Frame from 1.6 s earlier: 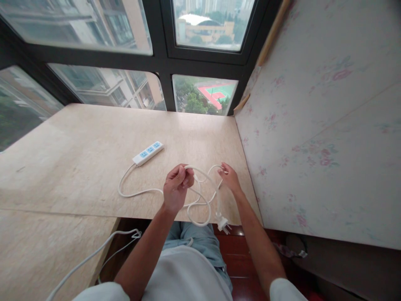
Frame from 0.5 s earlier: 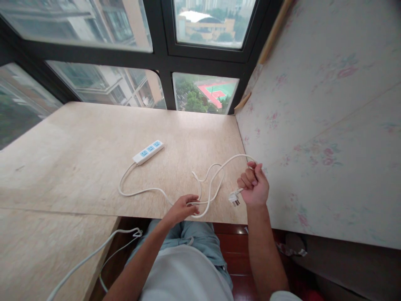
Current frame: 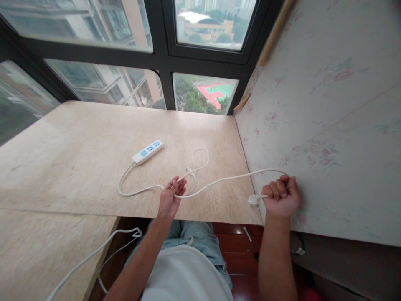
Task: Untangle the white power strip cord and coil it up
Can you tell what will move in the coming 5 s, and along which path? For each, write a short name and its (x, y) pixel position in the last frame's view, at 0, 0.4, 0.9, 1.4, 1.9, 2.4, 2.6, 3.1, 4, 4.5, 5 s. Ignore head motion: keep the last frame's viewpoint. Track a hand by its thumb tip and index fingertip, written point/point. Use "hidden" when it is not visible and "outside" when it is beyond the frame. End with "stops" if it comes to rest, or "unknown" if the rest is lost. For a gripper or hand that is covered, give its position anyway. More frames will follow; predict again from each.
white power strip cord: (191, 194) (190, 190) (202, 185) (202, 189) (202, 189) (196, 182) (195, 184) (197, 184) (193, 181) (200, 184) (203, 184)
left hand: (178, 180)/(178, 179) (180, 176)/(180, 170) (199, 190)/(200, 183) (208, 204)/(204, 191) (205, 200)/(200, 189) (193, 196)/(198, 190) (195, 189)/(197, 188) (194, 189)/(196, 188) (189, 186)/(190, 184) (198, 189)/(200, 187) (201, 190)/(201, 188)
right hand: (293, 176)/(283, 179) (273, 185)/(263, 185) (269, 182)/(263, 181) (249, 185)/(242, 186) (223, 180)/(213, 182) (193, 194)/(194, 192) (189, 208)/(191, 204) (214, 208)/(209, 204) (224, 200)/(227, 198) (246, 196)/(244, 188) (232, 184)/(233, 179)

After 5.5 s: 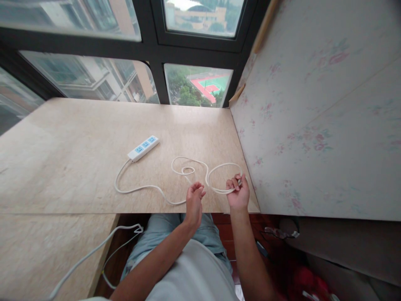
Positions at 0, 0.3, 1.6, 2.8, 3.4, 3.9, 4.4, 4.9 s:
left hand: (202, 187)/(200, 184) (203, 177)/(204, 179) (205, 175)/(225, 186) (211, 181)/(218, 181) (206, 176)/(216, 184) (201, 175)/(203, 190) (203, 178)/(210, 191) (197, 171)/(195, 165)
right hand: (243, 173)/(241, 179) (233, 176)/(233, 177) (212, 189)/(202, 173) (230, 163)/(229, 157) (216, 175)/(217, 162) (215, 174)/(211, 172) (211, 178)/(209, 184) (229, 165)/(226, 175)

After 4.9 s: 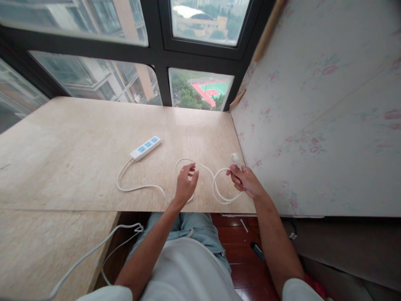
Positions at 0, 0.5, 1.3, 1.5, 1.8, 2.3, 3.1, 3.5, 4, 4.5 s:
white power strip cord: (213, 181) (215, 176) (208, 178) (209, 178) (208, 181) (206, 186) (205, 185) (206, 194) (211, 191) (205, 176)
left hand: (198, 171)/(197, 165) (190, 159)/(191, 163) (194, 169)/(196, 173) (188, 161)/(187, 168) (203, 173)/(201, 155) (217, 197)/(220, 178) (216, 197)/(210, 178) (211, 180)/(219, 193) (218, 191)/(223, 195) (213, 178)/(212, 183)
right hand: (231, 165)/(227, 175) (235, 161)/(232, 169) (220, 176)/(225, 178) (219, 178)/(226, 178) (216, 181)/(224, 181) (220, 175)/(223, 182) (213, 186)/(227, 190) (209, 191)/(221, 193) (210, 181)/(208, 182) (227, 148)/(224, 152)

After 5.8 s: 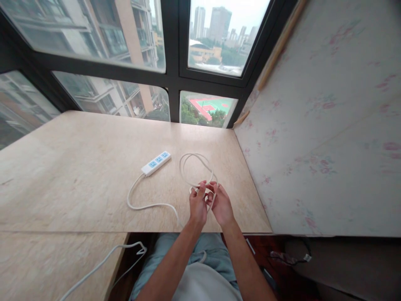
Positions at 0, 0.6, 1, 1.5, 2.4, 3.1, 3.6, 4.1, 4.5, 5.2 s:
white power strip cord: (195, 184) (189, 186) (193, 186) (191, 212) (200, 208) (196, 206) (196, 205) (197, 205) (199, 209) (198, 216)
left hand: (203, 184)/(205, 183) (201, 188)/(203, 184) (206, 196)/(200, 185) (193, 187)/(196, 195) (185, 175)/(181, 193) (179, 182)/(178, 197) (173, 184)/(178, 199) (174, 190)/(181, 204) (178, 190)/(185, 203) (202, 194)/(201, 184)
right hand: (214, 185)/(212, 185) (204, 183)/(205, 185) (209, 181)/(210, 185) (203, 195)/(205, 197) (213, 190)/(217, 194) (221, 194)/(218, 189) (218, 197)/(219, 188) (211, 196)/(218, 186) (217, 189)/(220, 185) (216, 192)/(213, 187)

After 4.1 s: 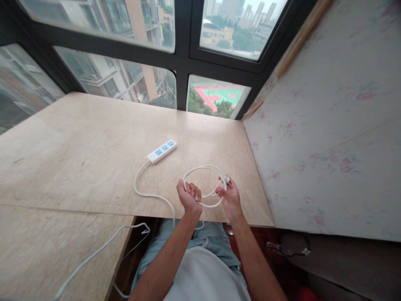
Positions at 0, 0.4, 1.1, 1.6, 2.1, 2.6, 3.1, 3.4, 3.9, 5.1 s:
white power strip cord: (204, 195) (205, 198) (204, 205) (208, 215) (208, 212) (209, 210) (213, 197) (214, 189) (215, 174) (200, 134)
left hand: (181, 179)/(187, 193) (185, 179)/(191, 193) (209, 184)/(208, 175) (213, 194)/(212, 199) (202, 184)/(204, 193) (223, 191)/(216, 183) (223, 172)/(214, 170) (223, 161)/(215, 162) (217, 142)/(207, 148) (179, 112)/(176, 125)
right hand: (218, 187)/(225, 177) (225, 181)/(227, 176) (224, 183)/(220, 178) (220, 194)/(218, 184) (222, 193)/(216, 193) (218, 182)/(215, 187) (223, 167)/(222, 172) (231, 166)/(224, 168) (228, 185)/(223, 177) (232, 162)/(228, 162)

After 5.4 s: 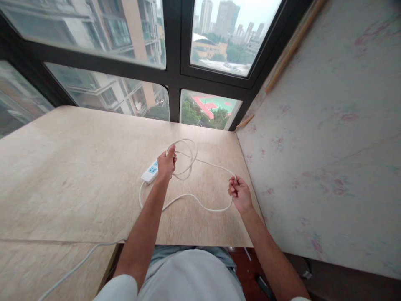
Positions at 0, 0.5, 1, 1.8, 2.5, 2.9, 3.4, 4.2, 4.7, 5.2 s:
white power strip cord: (193, 161) (190, 171) (191, 176) (191, 194) (188, 208) (190, 207) (190, 202) (195, 198) (199, 203) (199, 209)
left hand: (173, 146)/(174, 156) (172, 156)/(172, 165) (173, 156)/(171, 166) (183, 166)/(178, 175) (178, 180)/(180, 185) (172, 181)/(178, 188) (173, 187)/(178, 188) (192, 198)/(192, 194) (177, 190)/(197, 192) (180, 186)/(188, 193)
right hand: (231, 180)/(231, 180) (228, 199)/(225, 198) (216, 188)/(212, 189) (207, 206)/(206, 201) (200, 198)/(202, 200) (206, 188)/(208, 191) (208, 182)/(208, 185) (208, 184)/(207, 178) (211, 188)/(207, 179) (210, 189)/(205, 185)

